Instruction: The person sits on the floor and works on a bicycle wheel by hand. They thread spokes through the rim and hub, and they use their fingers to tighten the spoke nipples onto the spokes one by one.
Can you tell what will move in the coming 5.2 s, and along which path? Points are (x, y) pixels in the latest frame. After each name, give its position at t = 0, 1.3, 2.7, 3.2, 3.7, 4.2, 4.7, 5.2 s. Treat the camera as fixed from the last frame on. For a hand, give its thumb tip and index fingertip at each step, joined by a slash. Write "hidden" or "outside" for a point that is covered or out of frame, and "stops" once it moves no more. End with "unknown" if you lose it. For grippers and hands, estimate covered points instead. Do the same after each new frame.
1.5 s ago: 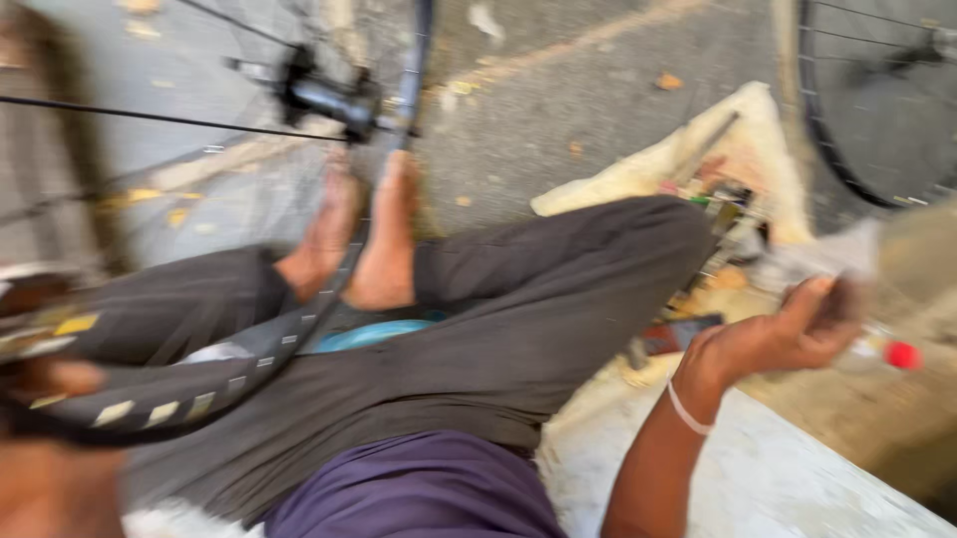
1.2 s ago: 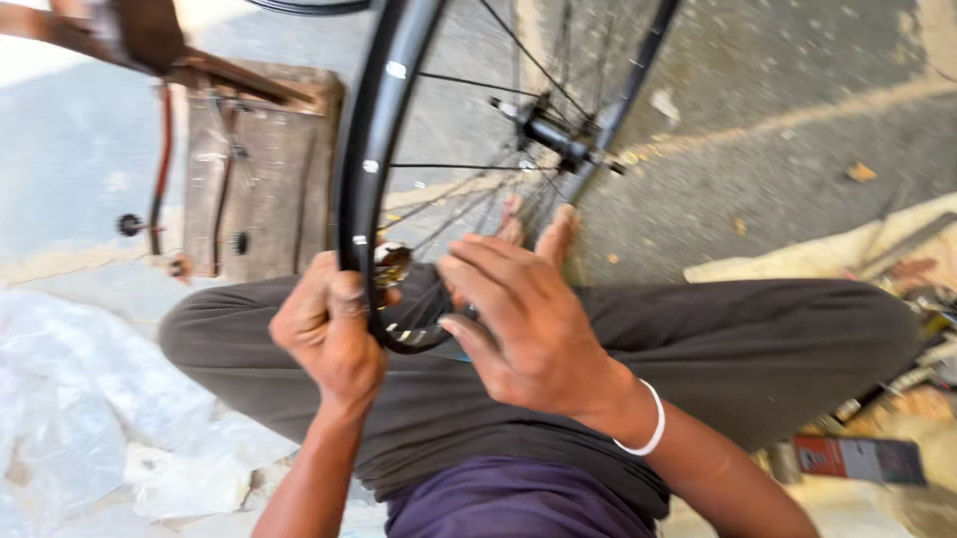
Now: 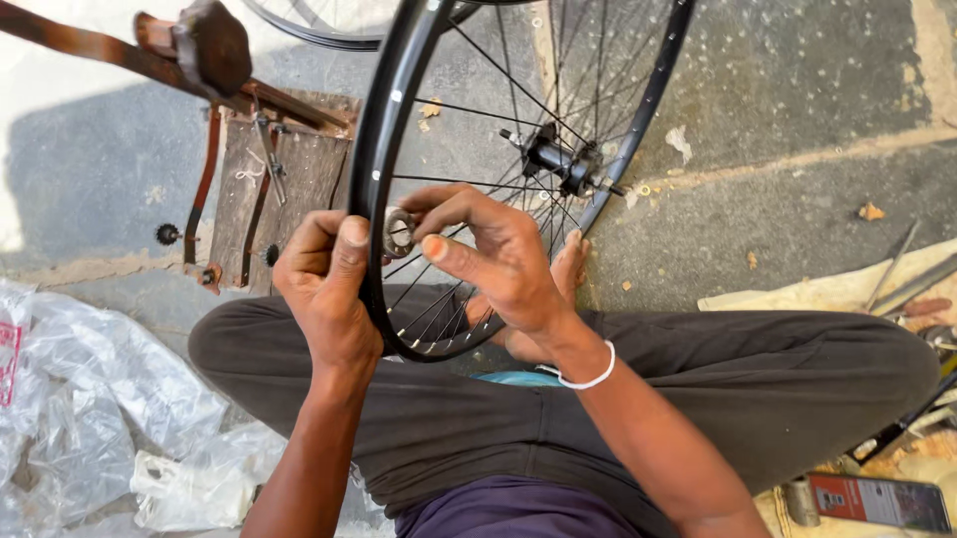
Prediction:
black spoked bicycle wheel: (538, 154) (537, 160) (528, 174) (527, 156) (537, 169) (523, 172) (537, 151) (538, 157)
round metal spoke wrench: (398, 232) (399, 235) (418, 250) (474, 238) (418, 267) (407, 265) (405, 255) (414, 259)
left hand: (357, 217)/(369, 223) (359, 228)/(371, 219) (348, 216)/(385, 227) (377, 262)/(397, 288) (377, 271)/(390, 284) (363, 266)/(391, 256) (377, 245)/(391, 247) (379, 261)/(402, 265)
right hand: (412, 254)/(406, 207) (405, 248)/(407, 208) (416, 258)/(419, 230) (461, 269)/(472, 230) (415, 304)/(399, 249) (417, 286)/(416, 258) (404, 278)/(416, 248) (408, 295)/(421, 237)

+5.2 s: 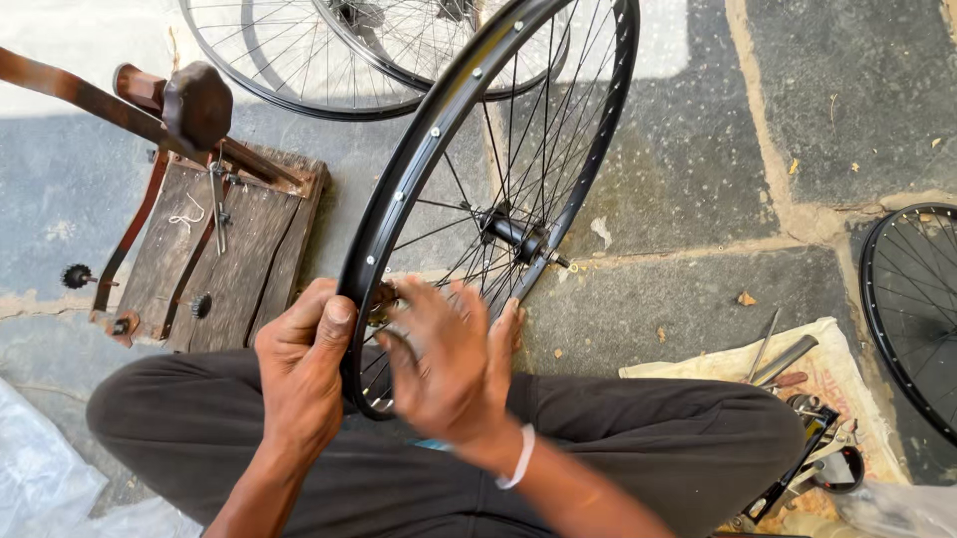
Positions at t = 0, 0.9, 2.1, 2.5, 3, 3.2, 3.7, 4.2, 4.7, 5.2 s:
round metal spoke wrench: (384, 297) (378, 314) (377, 294) (395, 285) (387, 289) (392, 289) (388, 308) (401, 286) stops
left hand: (349, 297)/(367, 303) (348, 291)/(342, 284) (348, 285)/(329, 269) (353, 284)/(358, 300) (356, 281)/(362, 294) (357, 292)/(364, 304) (356, 289)/(346, 279) (360, 278)/(366, 284) (358, 282)/(368, 294) (356, 284)/(351, 292)
right hand: (374, 332)/(395, 277) (374, 309)/(356, 276) (378, 331)/(351, 287) (400, 305)/(371, 270) (391, 303)/(404, 274) (388, 322)/(403, 279) (399, 297)/(393, 271) (383, 318)/(380, 258) (392, 291)/(397, 270) (400, 315)/(382, 259)

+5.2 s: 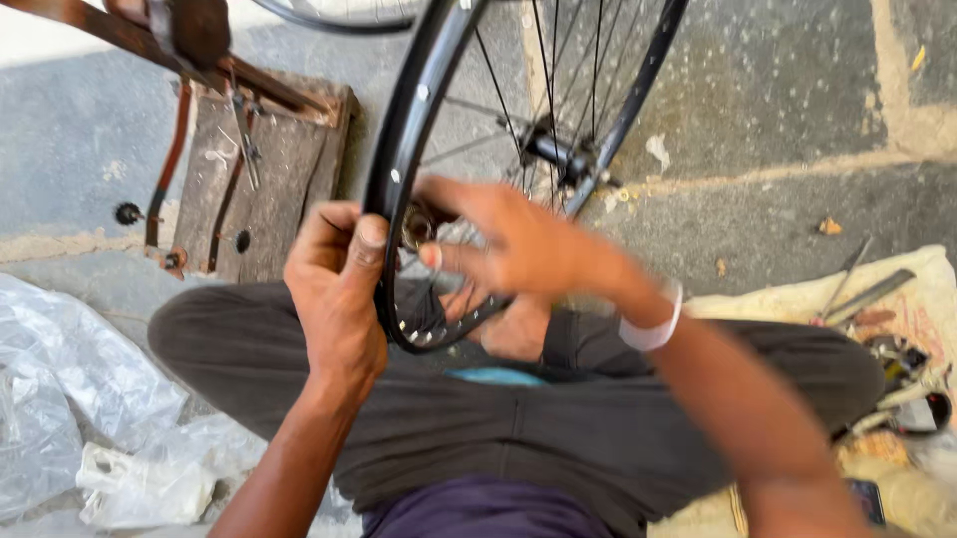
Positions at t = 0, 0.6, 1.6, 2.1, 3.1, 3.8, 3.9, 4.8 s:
black spoked bicycle wheel: (535, 146) (531, 133) (534, 150) (525, 141) (530, 135) (515, 136) (519, 148) (530, 154)
round metal spoke wrench: (417, 226) (426, 209) (387, 217) (366, 206) (388, 206) (366, 198) (368, 214) (403, 203)
left hand: (373, 223)/(371, 233) (346, 204)/(357, 217) (334, 195)/(341, 194) (306, 195)/(320, 197) (348, 197)/(355, 180) (330, 188)/(344, 192) (331, 202)/(346, 194) (363, 203)/(383, 206)
right hand: (425, 257)/(403, 194) (431, 216)/(438, 181) (391, 250)/(378, 167) (375, 220)/(381, 172) (387, 236)/(390, 197) (360, 226)/(376, 208) (359, 232)/(380, 198) (389, 232)/(406, 206)

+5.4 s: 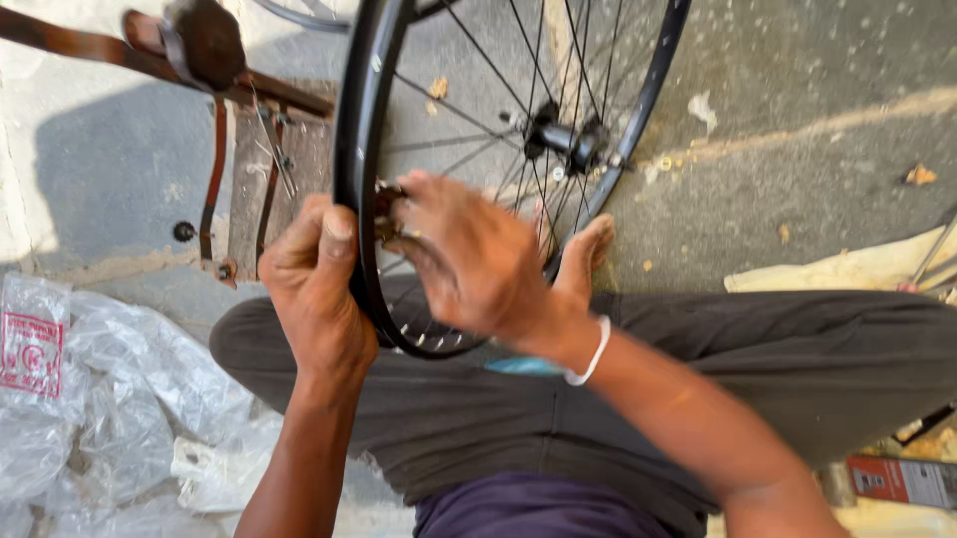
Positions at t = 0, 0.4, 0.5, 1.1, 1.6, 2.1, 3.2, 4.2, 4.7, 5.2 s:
black spoked bicycle wheel: (531, 138) (533, 149) (535, 147) (534, 135) (552, 150) (533, 135) (539, 129) (548, 146) (540, 134) (537, 135)
round metal spoke wrench: (387, 212) (389, 220) (388, 216) (392, 203) (405, 222) (392, 214) (410, 236) (410, 240) (403, 232) (429, 213)
left hand: (344, 219)/(367, 222) (345, 218)/(367, 219) (342, 222)/(371, 218) (350, 217)/(373, 215) (353, 218)/(370, 227) (346, 205)/(359, 212) (363, 242)/(371, 236) (370, 252)/(391, 230) (363, 236)/(388, 221) (326, 180)/(372, 206)
right hand: (390, 240)/(395, 188) (397, 245)/(404, 213) (388, 239)/(396, 209) (402, 246)/(402, 188) (390, 249)/(406, 218) (401, 254)/(380, 186) (419, 260)/(433, 234) (407, 255)/(420, 230) (400, 264)/(418, 247) (417, 243)/(435, 210)

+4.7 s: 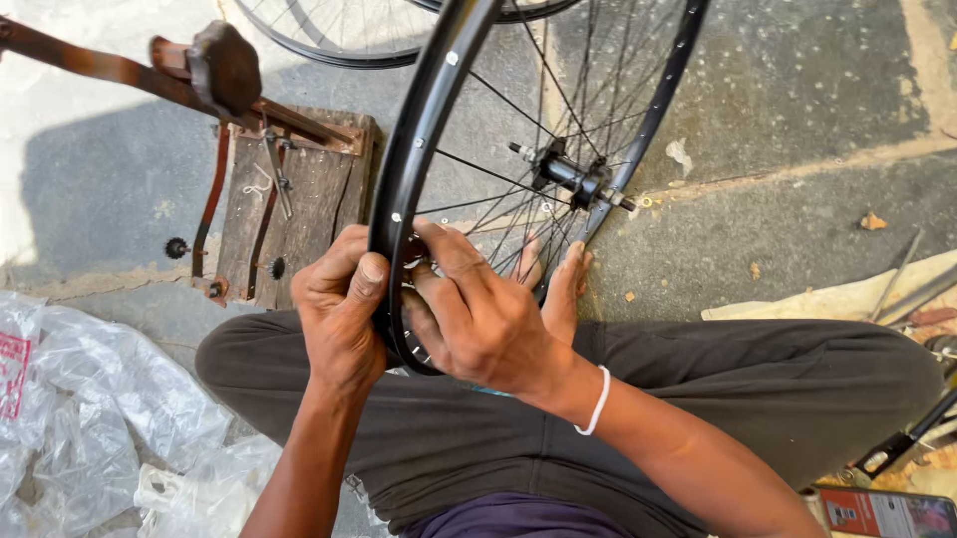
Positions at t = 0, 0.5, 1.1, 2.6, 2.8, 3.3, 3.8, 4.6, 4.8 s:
round metal spoke wrench: (417, 254) (444, 237) (413, 254) (408, 249) (409, 259) (400, 242) (382, 236) (398, 248) (397, 247)
left hand: (381, 257)/(402, 243) (353, 204)/(389, 229) (371, 249)/(385, 251) (359, 239)/(380, 234) (364, 251)/(385, 241) (354, 233)/(374, 234) (332, 233)/(350, 238) (353, 240)/(376, 234) (352, 239)/(372, 247)
right hand: (411, 284)/(432, 268) (431, 265)/(450, 235) (411, 279)/(414, 229) (403, 255)/(414, 231) (399, 268)/(415, 238) (393, 267)/(416, 246) (386, 251)/(396, 221) (393, 250)/(406, 226) (390, 289)/(409, 253)

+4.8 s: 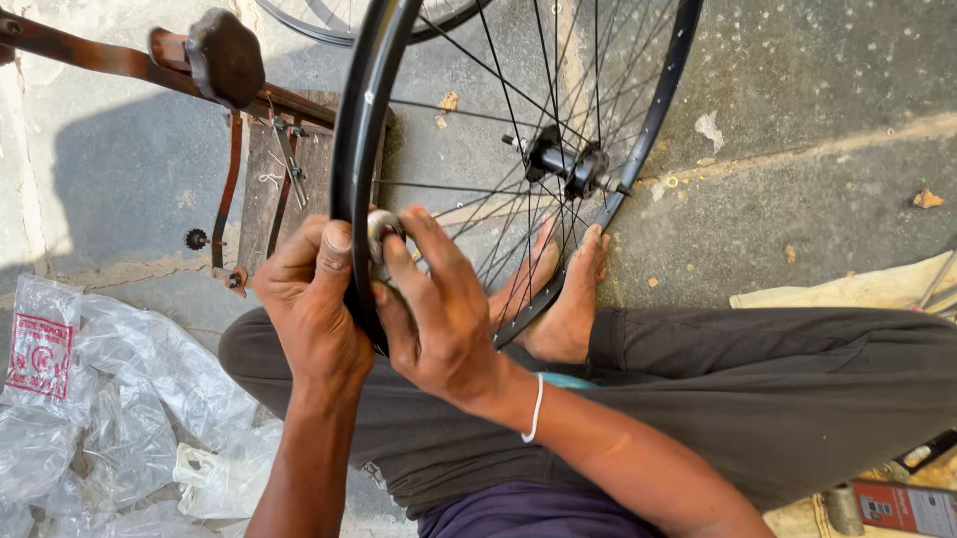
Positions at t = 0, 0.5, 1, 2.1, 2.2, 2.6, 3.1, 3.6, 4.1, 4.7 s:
black spoked bicycle wheel: (531, 157) (529, 156) (534, 154) (502, 159) (502, 148) (478, 157) (496, 135) (498, 132) (494, 146) (529, 140)
round metal spoke wrench: (384, 235) (389, 227) (394, 222) (441, 273) (446, 271) (421, 279) (387, 250) (405, 240) (440, 251) (409, 250)
left hand: (340, 228)/(362, 236) (336, 216)/(352, 222) (348, 221)/(365, 229) (395, 276)/(413, 273) (394, 268)/(407, 263) (383, 270)/(391, 261) (377, 240)/(387, 237) (373, 235)/(392, 231) (382, 255)/(404, 246) (377, 238)/(397, 252)
right hand: (379, 277)/(395, 241) (397, 272)/(367, 196) (386, 249)/(392, 212) (431, 297)/(436, 251) (432, 289)/(422, 236) (410, 290)/(408, 265) (402, 281)/(384, 231) (410, 254)/(411, 228) (430, 257)/(439, 223) (423, 262)/(415, 240)

